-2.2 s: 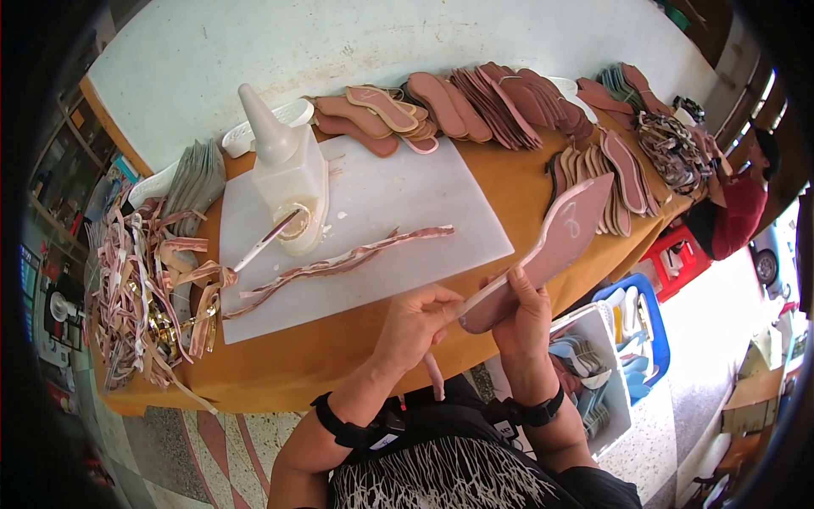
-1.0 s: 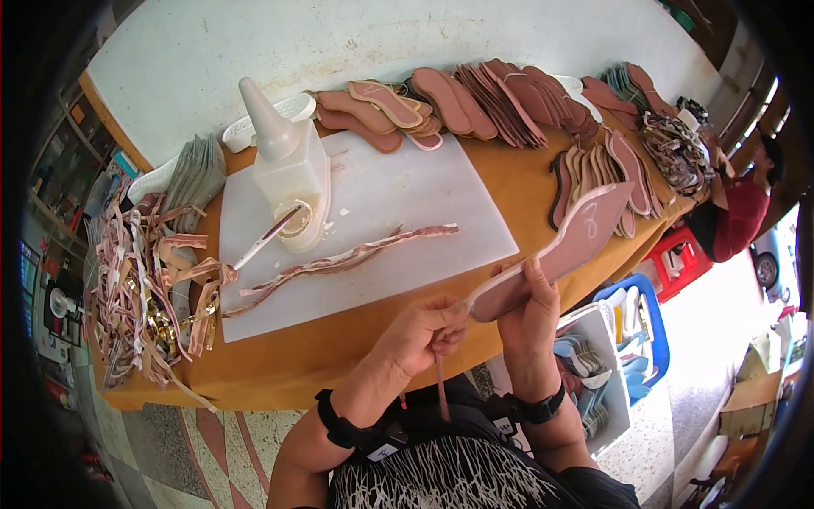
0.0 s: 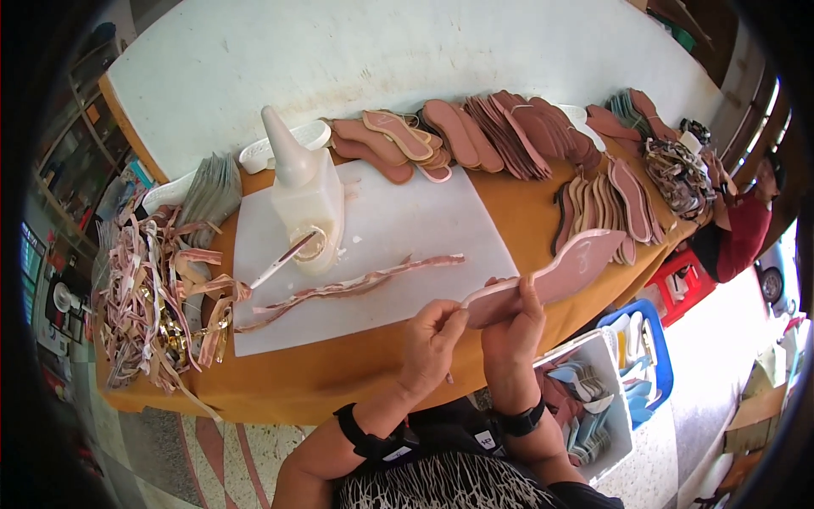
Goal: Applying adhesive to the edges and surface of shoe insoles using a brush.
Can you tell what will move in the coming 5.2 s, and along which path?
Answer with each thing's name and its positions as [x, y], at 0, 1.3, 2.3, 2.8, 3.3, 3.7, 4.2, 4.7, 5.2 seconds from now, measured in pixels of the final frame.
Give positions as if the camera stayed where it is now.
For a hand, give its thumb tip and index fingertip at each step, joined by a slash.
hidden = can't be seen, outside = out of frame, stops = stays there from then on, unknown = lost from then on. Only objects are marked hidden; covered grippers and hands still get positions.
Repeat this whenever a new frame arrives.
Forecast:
pink pointed insole: [549, 280] [467, 352] [430, 358] [446, 348] [453, 344] [454, 354] [462, 344] [464, 340] [466, 338]
pink edge trim strip: [455, 321] [391, 376] [399, 360] [438, 307] [455, 295] [460, 297] [468, 305] [458, 314] [450, 327]
left hand: [461, 311]/[463, 314] [406, 299]/[404, 298] [422, 280]/[422, 282] [437, 300]/[438, 282] [437, 311]/[452, 289] [440, 317]/[460, 295] [444, 323]/[464, 305] [459, 305]/[462, 304] [466, 306]/[466, 306]
right hand: [529, 278]/[515, 274] [442, 317]/[433, 302] [432, 286]/[427, 275] [473, 260]/[464, 264] [493, 252]/[479, 260] [479, 267]/[475, 266] [492, 267]/[491, 259] [492, 268]/[496, 260] [481, 269]/[485, 262]

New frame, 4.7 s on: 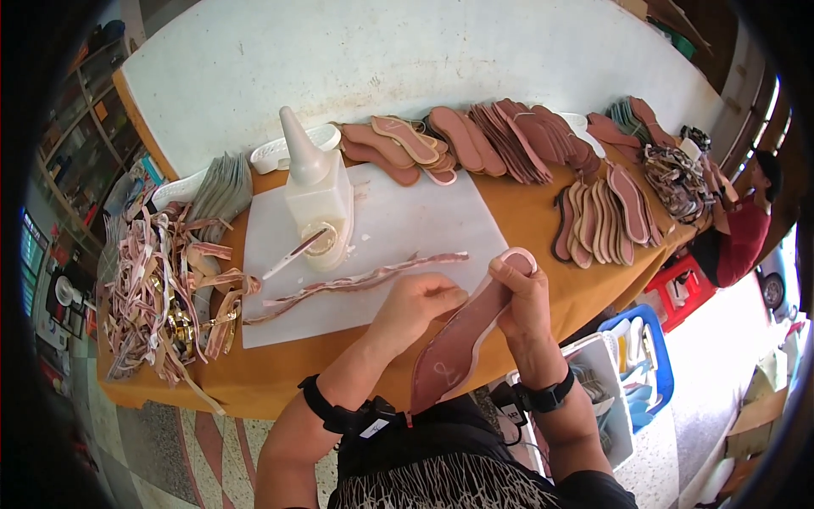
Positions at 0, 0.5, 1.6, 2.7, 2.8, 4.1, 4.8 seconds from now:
pink pointed insole: [468, 331] [471, 328] [468, 325] [482, 322] [484, 323] [490, 315] [492, 310]
pink edge trim strip: [463, 305] [455, 318] [450, 317] [463, 307] [467, 305] [460, 313] [459, 309]
left hand: [463, 296]/[466, 296] [470, 298]/[470, 298] [467, 300]/[467, 300] [465, 307]/[462, 294] [467, 308]/[464, 301] [463, 307]/[459, 308] [454, 313]/[452, 316]
right hand: [494, 262]/[498, 255] [485, 263]/[489, 256] [492, 258]/[494, 250] [490, 275]/[489, 267] [493, 274]/[492, 268] [498, 282]/[494, 280] [503, 276]/[496, 279]

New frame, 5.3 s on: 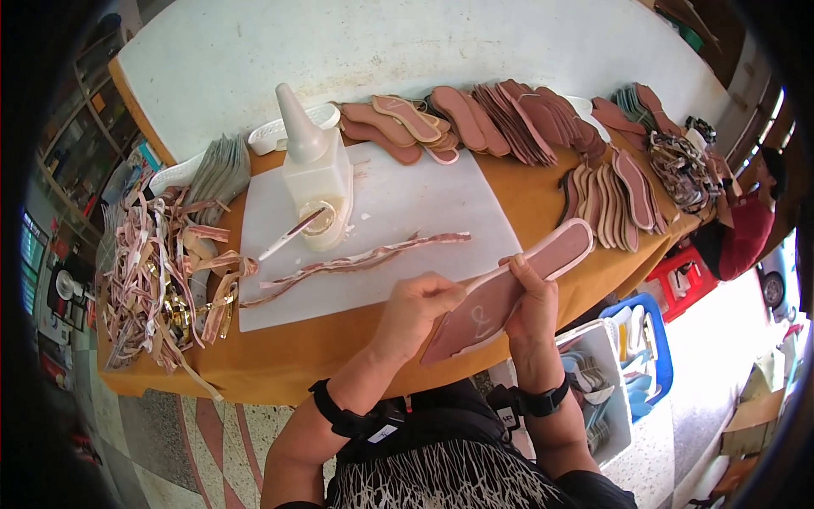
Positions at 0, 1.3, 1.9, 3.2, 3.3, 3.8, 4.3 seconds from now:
pink pointed insole: [501, 293] [488, 298] [451, 320] [461, 299] [451, 296] [444, 311] [433, 361]
left hand: [462, 292]/[464, 295] [463, 291]/[451, 301] [429, 310]/[418, 317] [460, 269]/[454, 287] [446, 264]/[442, 283] [434, 291]/[428, 302] [434, 353]/[423, 349]
right hand: [519, 256]/[510, 260] [500, 262]/[493, 263] [541, 277]/[534, 281] [466, 339]/[463, 341] [459, 340]/[457, 343] [476, 317]/[471, 314] [501, 328]/[496, 324]

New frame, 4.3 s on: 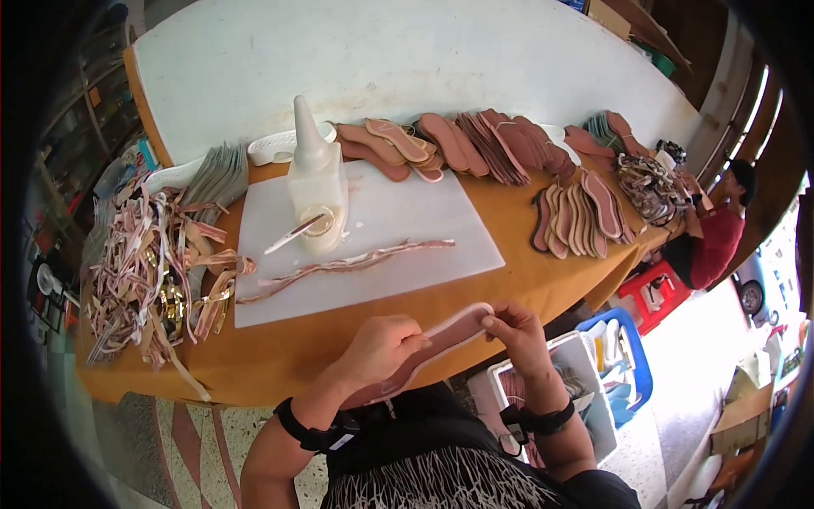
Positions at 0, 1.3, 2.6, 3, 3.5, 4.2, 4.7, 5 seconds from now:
pink pointed insole: [426, 350] [422, 264] [419, 296] [447, 281] [450, 284] [541, 224] [604, 196] [603, 207]
left hand: [428, 341]/[417, 339] [428, 302]/[418, 314] [399, 253]/[398, 257] [442, 206]/[436, 225] [433, 224]/[423, 225] [364, 308]/[358, 301] [320, 316]/[323, 320] [328, 323]/[327, 329]
right hand: [487, 318]/[482, 315] [461, 320]/[455, 316] [447, 279]/[441, 283] [456, 305]/[447, 289] [455, 326]/[449, 320] [548, 271]/[539, 271] [610, 204]/[608, 208] [605, 218]/[607, 219]

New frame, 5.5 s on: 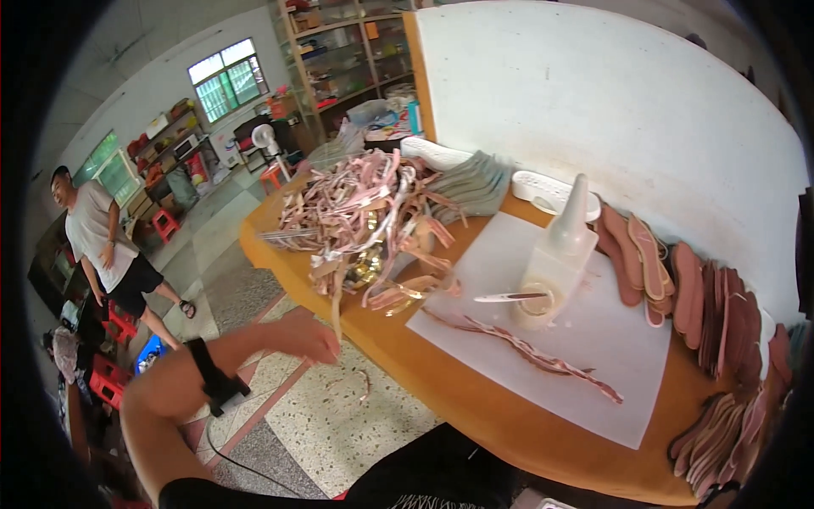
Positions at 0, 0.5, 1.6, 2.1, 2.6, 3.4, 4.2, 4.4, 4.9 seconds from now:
shiny pink trim strip: hidden hidden [304, 192] [281, 182] [266, 188] [403, 267] [440, 359] [440, 374] [526, 412]
left hand: [335, 357]/[333, 353] [365, 259]/[362, 256] [300, 215]/[294, 218] [256, 184]/[252, 188] [227, 180]/[226, 192] [378, 250]/[381, 248] [519, 407]/[526, 397] [512, 422]/[518, 415] [468, 393]/[466, 393]
right hand: [744, 426]/[745, 430] [723, 475]/[723, 479] [517, 395]/[515, 386] [510, 395]/[509, 387] [506, 390]/[503, 387] [490, 400]/[495, 388] [527, 421]/[527, 411] [532, 434]/[534, 428] [594, 435]/[590, 434]

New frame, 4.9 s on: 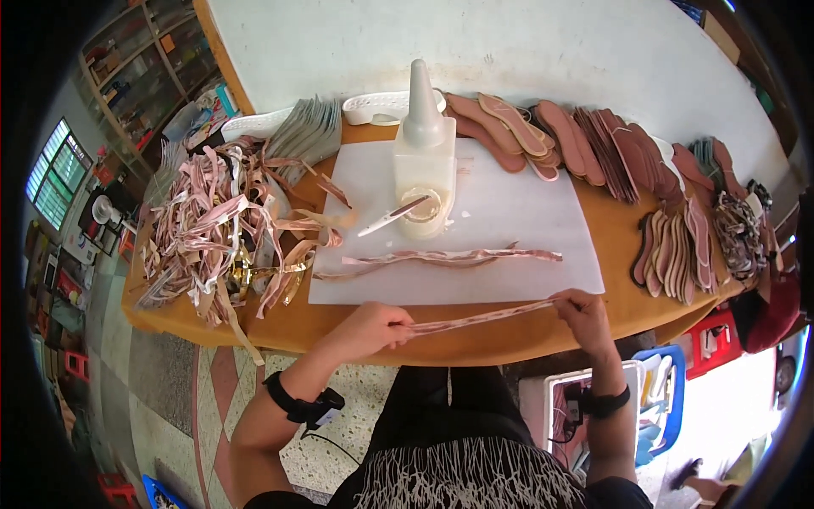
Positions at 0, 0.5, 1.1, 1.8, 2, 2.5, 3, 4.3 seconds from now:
shiny pink trim strip: [477, 318] [457, 314] [436, 308] [424, 312] stops
shiny pink trim strip: hidden hidden hidden hidden [169, 199] [162, 178] [127, 207] [288, 256]
left hand: [411, 333]/[409, 335] [356, 326]/[354, 329] [296, 290]/[290, 288] [164, 227]/[168, 226] [172, 215]/[175, 215] [138, 195]/[142, 201] [85, 222]/[90, 226] [398, 289]/[385, 280]
right hand: [556, 302]/[552, 303] [570, 291]/[570, 300] [560, 288]/[567, 293] [561, 304]/[567, 326] [566, 306]/[569, 320] [563, 309]/[562, 322] [556, 309]/[556, 319] [396, 326]/[406, 268]

